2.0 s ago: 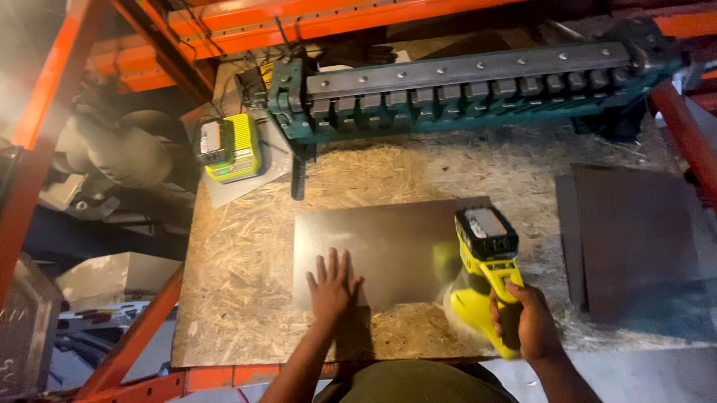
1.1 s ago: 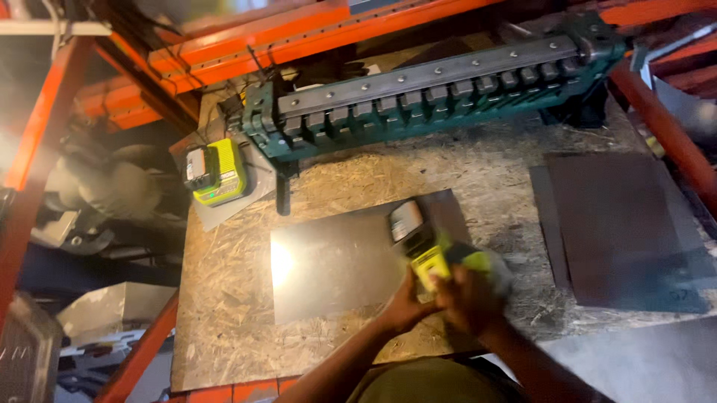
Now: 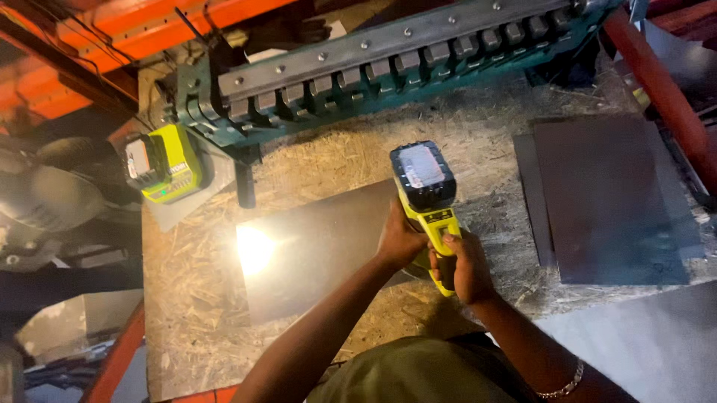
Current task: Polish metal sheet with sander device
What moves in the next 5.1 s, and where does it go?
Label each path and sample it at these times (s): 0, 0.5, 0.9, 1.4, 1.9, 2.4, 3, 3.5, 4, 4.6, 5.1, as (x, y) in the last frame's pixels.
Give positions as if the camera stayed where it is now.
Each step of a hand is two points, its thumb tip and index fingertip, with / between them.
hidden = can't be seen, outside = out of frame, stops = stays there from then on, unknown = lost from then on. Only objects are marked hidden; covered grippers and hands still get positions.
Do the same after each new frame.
yellow-green cordless sander: (426, 213) (422, 226) (411, 227) (431, 227) (485, 246) (446, 235) (441, 240) (452, 219) (434, 171) (437, 208) (488, 243)
left hand: (443, 237)/(414, 199) (442, 248)/(423, 208) (435, 253)/(413, 207) (442, 259)/(417, 207) (327, 257)/(314, 237) (313, 275)/(279, 254) (317, 271)/(280, 253) (323, 279)/(283, 254) stops
right hand: (440, 237)/(429, 247) (425, 271)/(429, 264) (415, 283)/(418, 270) (425, 277)/(429, 277) (495, 292)/(496, 308) (454, 274)/(457, 291) (446, 289)/(456, 293) (452, 266)/(458, 272) (433, 208)/(440, 214) (441, 253)/(447, 253) (485, 295)/(492, 297)

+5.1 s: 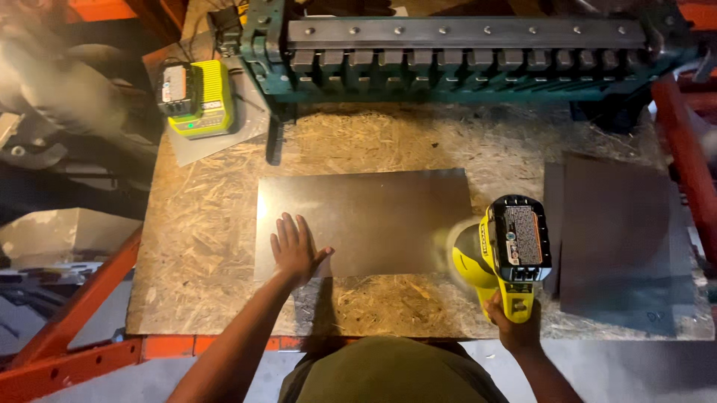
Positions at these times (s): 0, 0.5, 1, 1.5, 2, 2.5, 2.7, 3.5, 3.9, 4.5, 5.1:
yellow-green cordless sander: (502, 253) (504, 222) (480, 169) (469, 214) (483, 252) (482, 172) (464, 163) (448, 236) (475, 207) (405, 181) (429, 230)
right hand: (487, 302)/(494, 305) (488, 265)/(496, 266) (466, 207)/(475, 215) (459, 263)/(468, 265) (470, 303)/(477, 304) (464, 215)/(473, 218) (453, 204)/(462, 210) (443, 285)/(449, 287) (464, 254)/(471, 252) (407, 230)/(418, 223) (429, 280)/(437, 282)

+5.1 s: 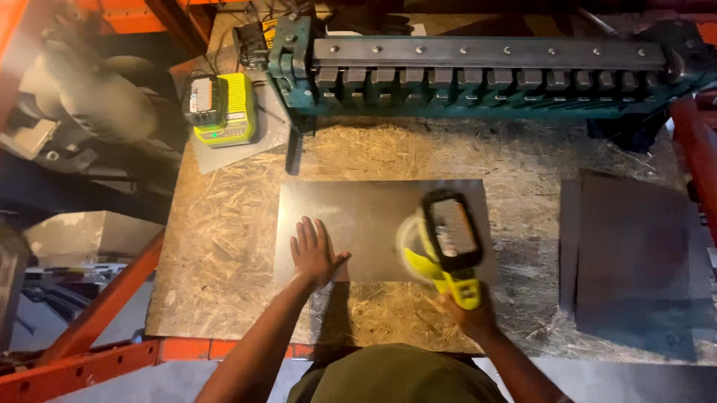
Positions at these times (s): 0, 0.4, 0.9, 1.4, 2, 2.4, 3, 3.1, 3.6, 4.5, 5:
yellow-green cordless sander: (444, 244) (497, 207) (444, 175) (421, 225) (490, 215) (445, 182) (407, 185) (421, 185) (481, 179) (413, 202) (482, 204)
right hand: (443, 294)/(450, 296) (482, 248)/(490, 247) (435, 216)/(443, 218) (423, 274)/(434, 269) (472, 258)/(478, 258) (435, 224)/(443, 224) (410, 234)/(419, 233) (419, 234)/(427, 235) (460, 220)/(468, 221) (412, 253)/(419, 252) (466, 248)/(476, 244)

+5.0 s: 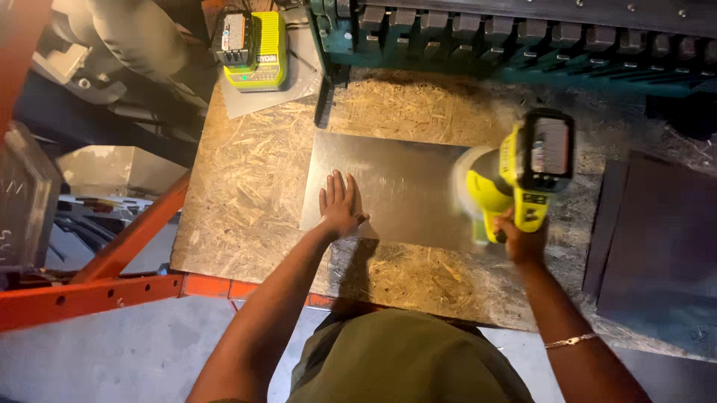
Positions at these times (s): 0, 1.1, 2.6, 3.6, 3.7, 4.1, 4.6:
yellow-green cordless sander: (519, 176) (442, 213) (457, 199) (464, 204) (482, 201) (557, 210) (548, 157)
right hand: (494, 220)/(505, 217) (442, 268)/(448, 261) (441, 252)/(452, 251) (460, 256)/(474, 251) (472, 251)/(484, 247) (524, 251)/(534, 252) (520, 197)/(528, 200)

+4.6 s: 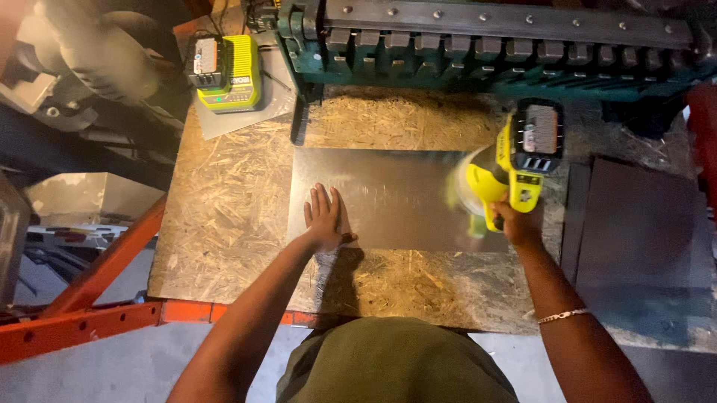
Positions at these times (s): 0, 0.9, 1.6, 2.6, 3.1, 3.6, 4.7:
yellow-green cordless sander: (514, 163) (398, 154) (513, 159) (395, 168) (475, 168) (518, 169) (444, 177)
right hand: (492, 203)/(500, 205) (404, 207)/(410, 202) (483, 194)/(493, 194) (395, 221)/(402, 214) (459, 211)/(468, 206) (490, 210)/(500, 207) (434, 222)/(445, 219)

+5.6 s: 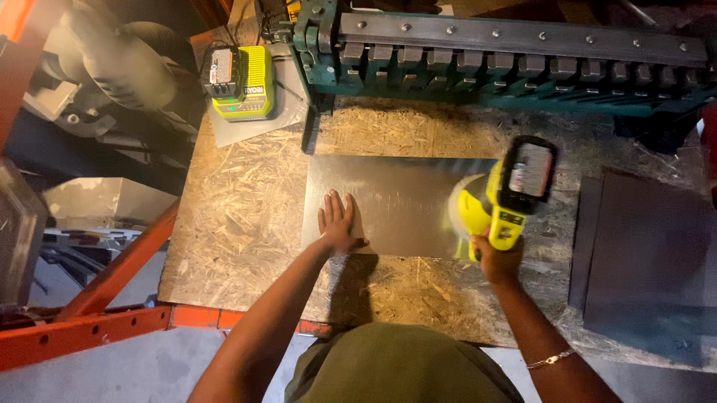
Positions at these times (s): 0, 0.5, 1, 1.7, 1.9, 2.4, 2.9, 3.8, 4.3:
yellow-green cordless sander: (505, 195) (412, 194) (472, 196) (526, 217) (492, 216) (409, 207) (410, 217) (550, 220) (543, 174)
left hand: (368, 245)/(348, 193) (362, 239)/(348, 192) (362, 239)/(349, 192) (362, 239)/(348, 193) (367, 238)/(350, 191) (364, 213)/(349, 189) (349, 196)/(348, 187) (375, 230)/(354, 196) (375, 234)/(357, 198)
right hand: (473, 237)/(483, 237) (408, 249)/(417, 245) (456, 240)/(466, 237) (503, 262)/(514, 259) (469, 265)/(482, 260) (404, 264)/(412, 261) (419, 271)/(424, 270) (520, 258)/(528, 260) (514, 209)/(526, 207)

